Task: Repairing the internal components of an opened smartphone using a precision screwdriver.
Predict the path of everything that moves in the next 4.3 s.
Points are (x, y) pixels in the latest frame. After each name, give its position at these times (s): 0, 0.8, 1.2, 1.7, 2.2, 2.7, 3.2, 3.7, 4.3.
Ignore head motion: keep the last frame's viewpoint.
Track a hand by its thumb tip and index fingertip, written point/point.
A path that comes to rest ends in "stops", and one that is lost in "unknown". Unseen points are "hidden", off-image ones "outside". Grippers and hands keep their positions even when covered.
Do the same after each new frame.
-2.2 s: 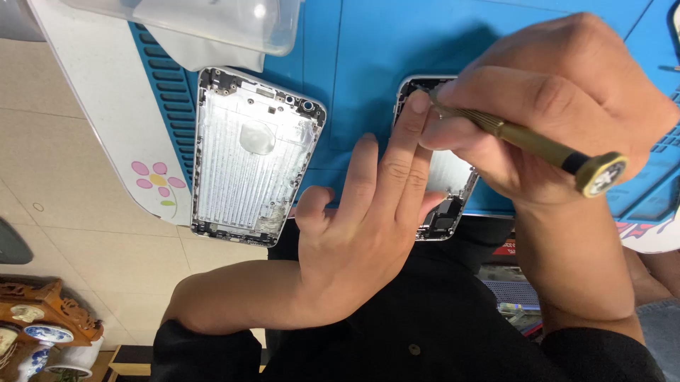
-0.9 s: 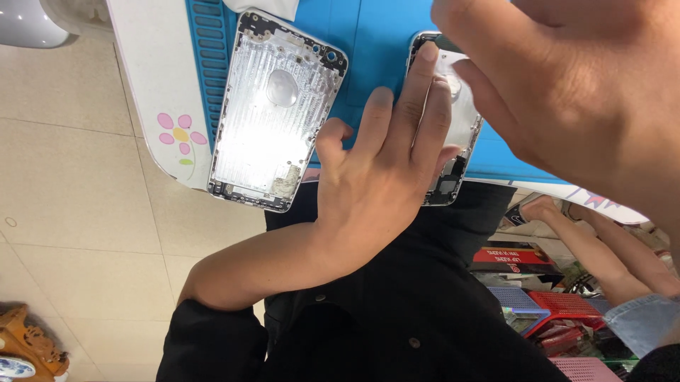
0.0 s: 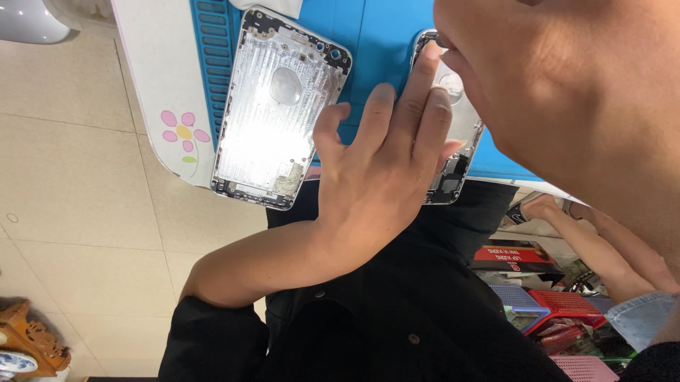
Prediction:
brass precision screwdriver: (443, 41) (450, 41) (562, 35) (568, 54) (576, 59) (572, 60) (568, 57) (562, 57) (559, 63)
silver phone housing with black components: (446, 119) (449, 118) (458, 119) (457, 114) (462, 98) (469, 94) (471, 80) stops
left hand: (449, 137)/(424, 103) (444, 139)/(423, 102) (444, 143)/(425, 109) (446, 145)/(432, 96) (453, 140)/(448, 73) (449, 127)/(450, 67) (456, 117)/(453, 56) stops
right hand: (440, 53)/(466, 38) (455, 57)/(472, 38) (534, 60)/(540, 35) (558, 69)/(578, 56) (562, 62)/(584, 53) (556, 67)/(577, 58) (545, 61)/(567, 63) (539, 62)/(566, 63) (534, 62)/(566, 54)

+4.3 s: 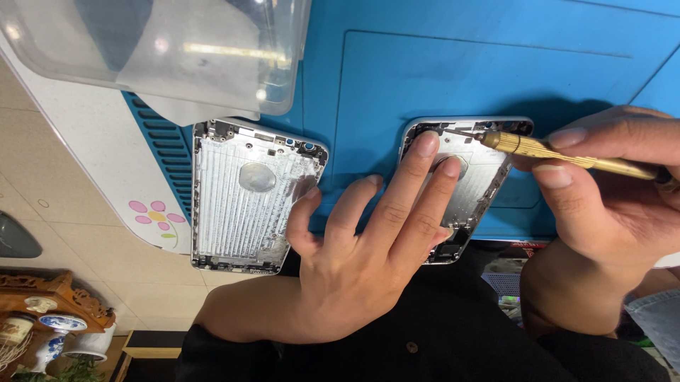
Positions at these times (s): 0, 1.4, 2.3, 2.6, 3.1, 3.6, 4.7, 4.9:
brass precision screwdriver: (568, 157) (543, 126) (453, 117) (449, 118) (446, 123) (509, 215) (563, 246) (562, 257)
silver phone housing with black components: (457, 189) (453, 190) (449, 197) (443, 206) (440, 220) (442, 238) stops
left hand: (443, 219)/(441, 156) (442, 221)/(442, 158) (442, 227)/(437, 172) (427, 244)/(430, 192) (420, 253)/(415, 213) (370, 257)/(324, 241) (401, 251)/(378, 279) (400, 252)/(378, 275)
right hand: (539, 152)/(579, 145) (559, 143)/(555, 142) (464, 141)/(459, 134) (472, 144)/(459, 141) (473, 152)/(454, 150) (566, 233)/(542, 189) (624, 288)/(574, 208) (628, 307)/(571, 216)

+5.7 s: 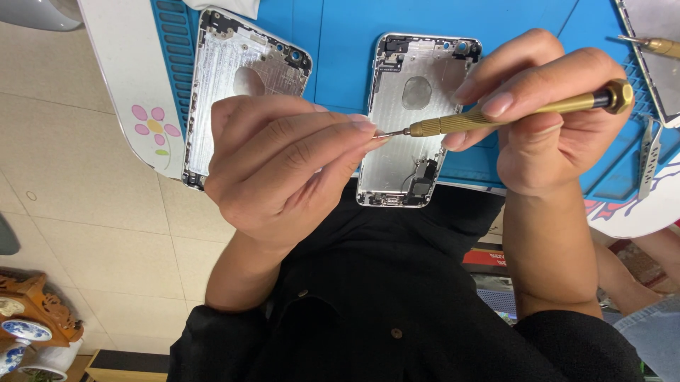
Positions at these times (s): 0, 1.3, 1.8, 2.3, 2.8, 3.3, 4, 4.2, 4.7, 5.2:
brass precision screwdriver: (504, 115) (533, 34) (523, 30) (514, 40) (487, 54) (480, 45) (476, 45) (478, 46) (507, 62) (500, 59)
silver phone housing with black components: (414, 121) (428, 95) (427, 96) stops
left hand: (380, 133)/(362, 126) (418, 102)/(401, 44) (408, 108)/(402, 47) (403, 102)/(401, 46) (401, 102)/(401, 46) (401, 110)/(400, 50) (401, 108)/(400, 48) (401, 107)/(400, 47) stops
right hand: (544, 128)/(499, 94) (529, 33)/(536, 30) (508, 27)/(534, 22) (498, 49)/(510, 23) (468, 52)/(498, 41) (460, 54)/(495, 35) (459, 41)/(472, 38) (459, 43)/(473, 40) (473, 70)/(496, 55) (468, 67)/(501, 44)

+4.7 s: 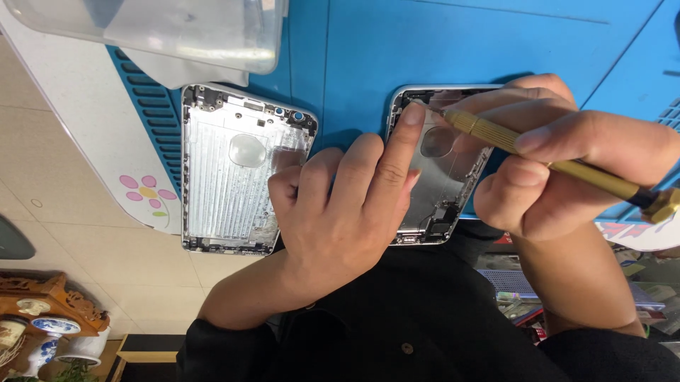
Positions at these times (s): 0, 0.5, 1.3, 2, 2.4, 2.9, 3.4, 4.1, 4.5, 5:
brass precision screwdriver: (542, 154) (534, 153) (523, 151) (518, 157) (526, 125) (523, 124) (519, 128) (525, 126) (520, 134) (521, 131)
left hand: (409, 165)/(408, 114) (404, 161)/(410, 111) (403, 155)/(409, 106) (398, 162)/(410, 109) (393, 160)/(403, 113) (392, 159)/(403, 113) (389, 160)/(408, 107) (401, 168)/(405, 120) (402, 159)/(408, 112) (402, 161)/(408, 110)
right hand: (499, 164)/(527, 136) (493, 162)/(534, 128) (490, 146)/(504, 139) (463, 150)/(495, 128) (472, 133)/(491, 122) (463, 126)/(481, 110) (455, 133)/(473, 109) (447, 143)/(470, 109) (452, 158)/(471, 107) (455, 155)/(475, 112)

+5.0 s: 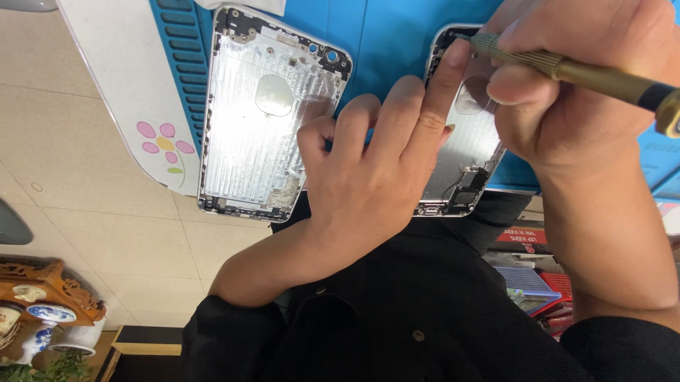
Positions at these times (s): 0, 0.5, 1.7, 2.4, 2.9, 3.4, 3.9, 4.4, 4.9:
brass precision screwdriver: (572, 72) (571, 76) (571, 89) hidden hidden (477, 42) (644, 86) outside outside
silver phone housing with black components: (465, 121) (466, 120) (469, 119) (464, 122) (459, 121) (464, 122) (464, 114) (474, 106) (474, 106)
left hand: (435, 117)/(449, 50) (436, 116)/(450, 53) (436, 118)/(445, 49) (441, 125)/(431, 60) (436, 126)/(422, 63) (442, 126)/(430, 60) (447, 124)/(446, 49) (461, 160)/(469, 120) (499, 169)/(507, 136)
right hand: (499, 98)/(516, 63) (513, 108)/(526, 47) (485, 54)/(515, 35) unknown

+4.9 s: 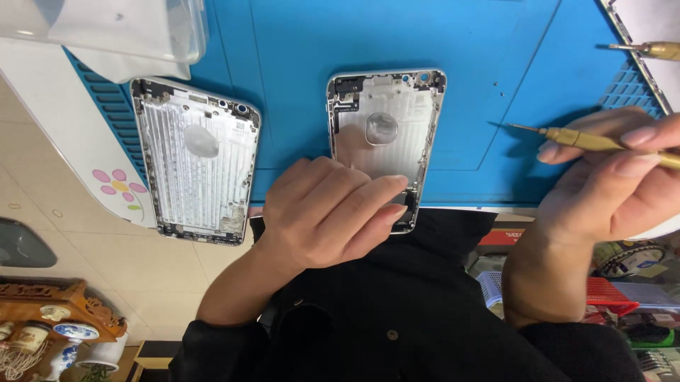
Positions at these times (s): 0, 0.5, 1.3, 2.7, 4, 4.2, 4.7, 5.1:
brass precision screwdriver: (603, 144) (606, 132) (606, 144) (511, 152) (517, 157) (513, 157) (511, 158) (518, 152)
left hand: (400, 204)/(397, 177) (396, 190)/(394, 165) (398, 188)/(398, 181) (397, 167)/(392, 147) (402, 180)/(391, 156) (404, 179)/(393, 154) (403, 180)/(392, 156) (399, 181)/(383, 142)
right hand: (641, 154)/(627, 131) (651, 150)/(633, 125) (616, 145)/(609, 136) (493, 157)/(502, 137) (503, 163)/(515, 138) (496, 164)/(511, 137) (493, 165)/(507, 137) (507, 156)/(514, 132)

